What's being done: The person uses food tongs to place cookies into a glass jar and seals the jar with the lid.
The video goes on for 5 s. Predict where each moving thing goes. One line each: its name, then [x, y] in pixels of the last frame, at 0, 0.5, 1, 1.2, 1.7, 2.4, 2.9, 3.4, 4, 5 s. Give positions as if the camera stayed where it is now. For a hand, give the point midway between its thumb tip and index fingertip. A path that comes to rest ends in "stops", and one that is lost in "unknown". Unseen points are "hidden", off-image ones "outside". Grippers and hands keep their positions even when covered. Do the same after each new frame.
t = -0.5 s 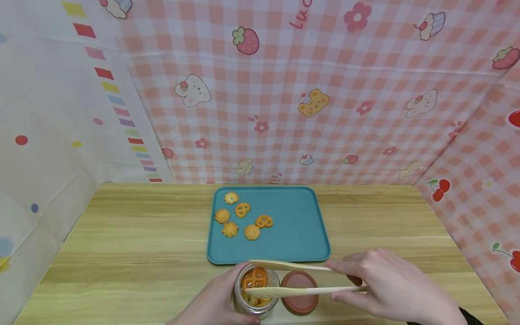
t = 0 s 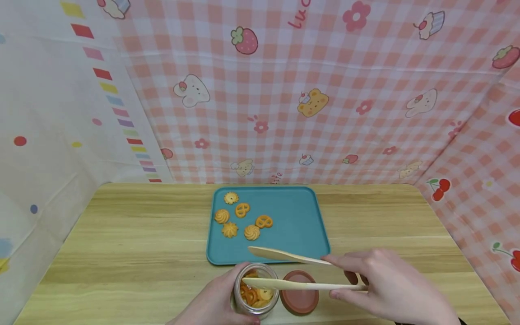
wooden food tongs: [306, 274] [304, 254] [305, 238] [306, 235] [307, 232] [304, 228] [300, 227] [298, 225] [298, 225] [307, 229]
right hand: [320, 274] [317, 257] [317, 243] [317, 240] [316, 237] [311, 233] [306, 228] [304, 227] [304, 226] [316, 233]

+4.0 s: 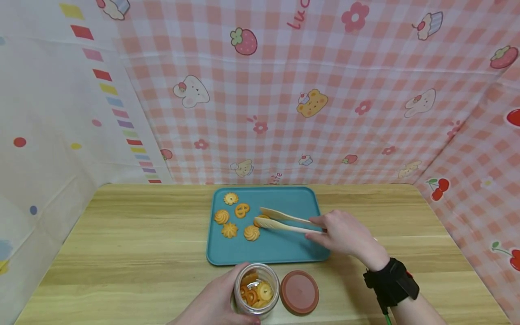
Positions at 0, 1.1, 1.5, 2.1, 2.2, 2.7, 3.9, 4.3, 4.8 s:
wooden food tongs: [297, 225] [307, 229] [311, 247] [309, 274] [308, 275] [306, 278] [288, 239] [283, 232] [285, 235]
golden pretzel cookie: [262, 220] [266, 224] [264, 245] [256, 275] [256, 278] [257, 284] stops
right hand: [303, 226] [316, 233] [325, 249] [325, 273] [324, 275] [322, 275] [301, 244] [294, 239] [294, 242]

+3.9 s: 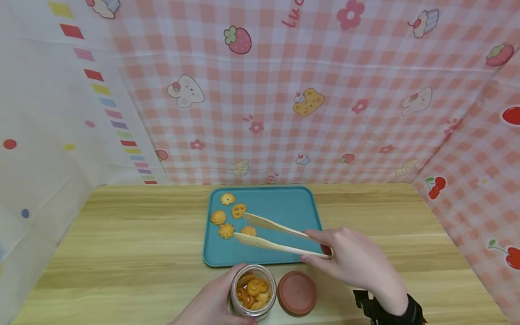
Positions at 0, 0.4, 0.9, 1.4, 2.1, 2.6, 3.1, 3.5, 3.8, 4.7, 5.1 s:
wooden food tongs: [285, 239] [280, 232] [282, 235] [282, 238] [281, 237] [281, 237] [286, 236] [294, 246] [300, 258] [294, 282] [293, 282]
round swirl cookie: [249, 233] [249, 233] [249, 233] [249, 233] [248, 232] [248, 232] [250, 229] [254, 239] [254, 250] [246, 283] [246, 283]
right hand: [298, 244] [291, 239] [292, 242] [291, 245] [288, 242] [289, 241] [297, 239] [308, 250] [315, 263] [310, 281] [309, 281]

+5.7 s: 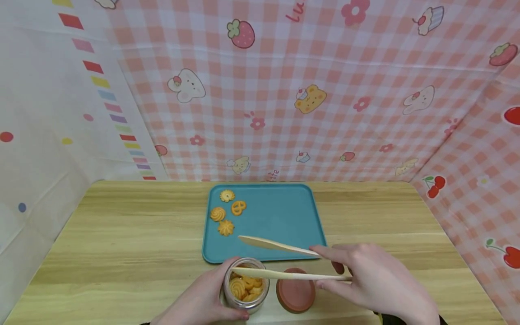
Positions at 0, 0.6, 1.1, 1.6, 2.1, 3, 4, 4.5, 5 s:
wooden food tongs: [293, 263] [288, 245] [274, 238] [264, 231] [259, 233] [258, 233] [267, 230] [273, 235] [285, 248]
star-shaped ridged cookie: [226, 227] [226, 227] [226, 227] [226, 227] [226, 227] [225, 225] [232, 224] [236, 228] [241, 241]
right hand: [308, 264] [301, 248] [285, 242] [273, 236] [265, 236] [264, 236] [276, 237] [286, 239] [300, 252]

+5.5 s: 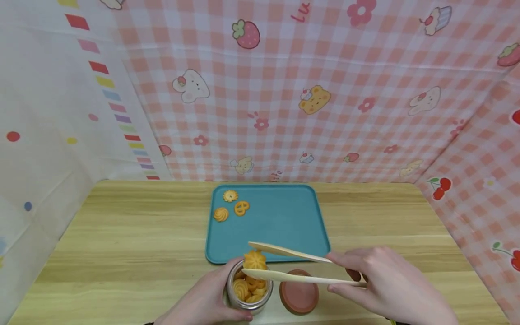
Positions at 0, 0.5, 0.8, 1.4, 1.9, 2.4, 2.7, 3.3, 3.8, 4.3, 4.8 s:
wooden food tongs: [304, 267] [298, 279] [298, 279] [300, 252] [293, 238] [285, 227] [281, 227] [271, 220] stops
star-shaped ridged cookie: [254, 263] [249, 279] [250, 279] [259, 284] stops
right hand: [320, 273] [317, 279] [316, 279] [314, 257] [305, 243] [295, 235] [290, 233] [280, 226] stops

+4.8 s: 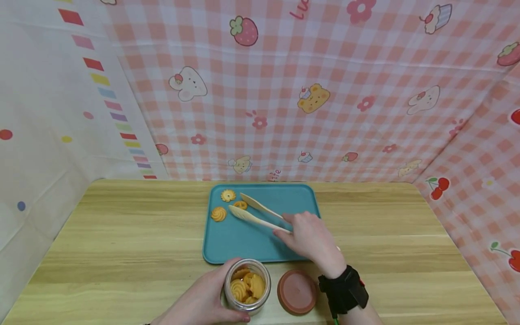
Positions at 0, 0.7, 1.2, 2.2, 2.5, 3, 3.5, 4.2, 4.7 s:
wooden food tongs: [268, 218] [275, 222] [283, 238] [296, 277] [296, 277] [295, 264] [288, 242] [274, 232] [262, 228]
golden pretzel cookie: [240, 207] [239, 210] [240, 227] [243, 276] [244, 277] [238, 281] stops
right hand: [276, 225] [285, 230] [299, 244] [315, 278] [314, 276] [312, 265] [303, 247] [284, 237] [271, 233]

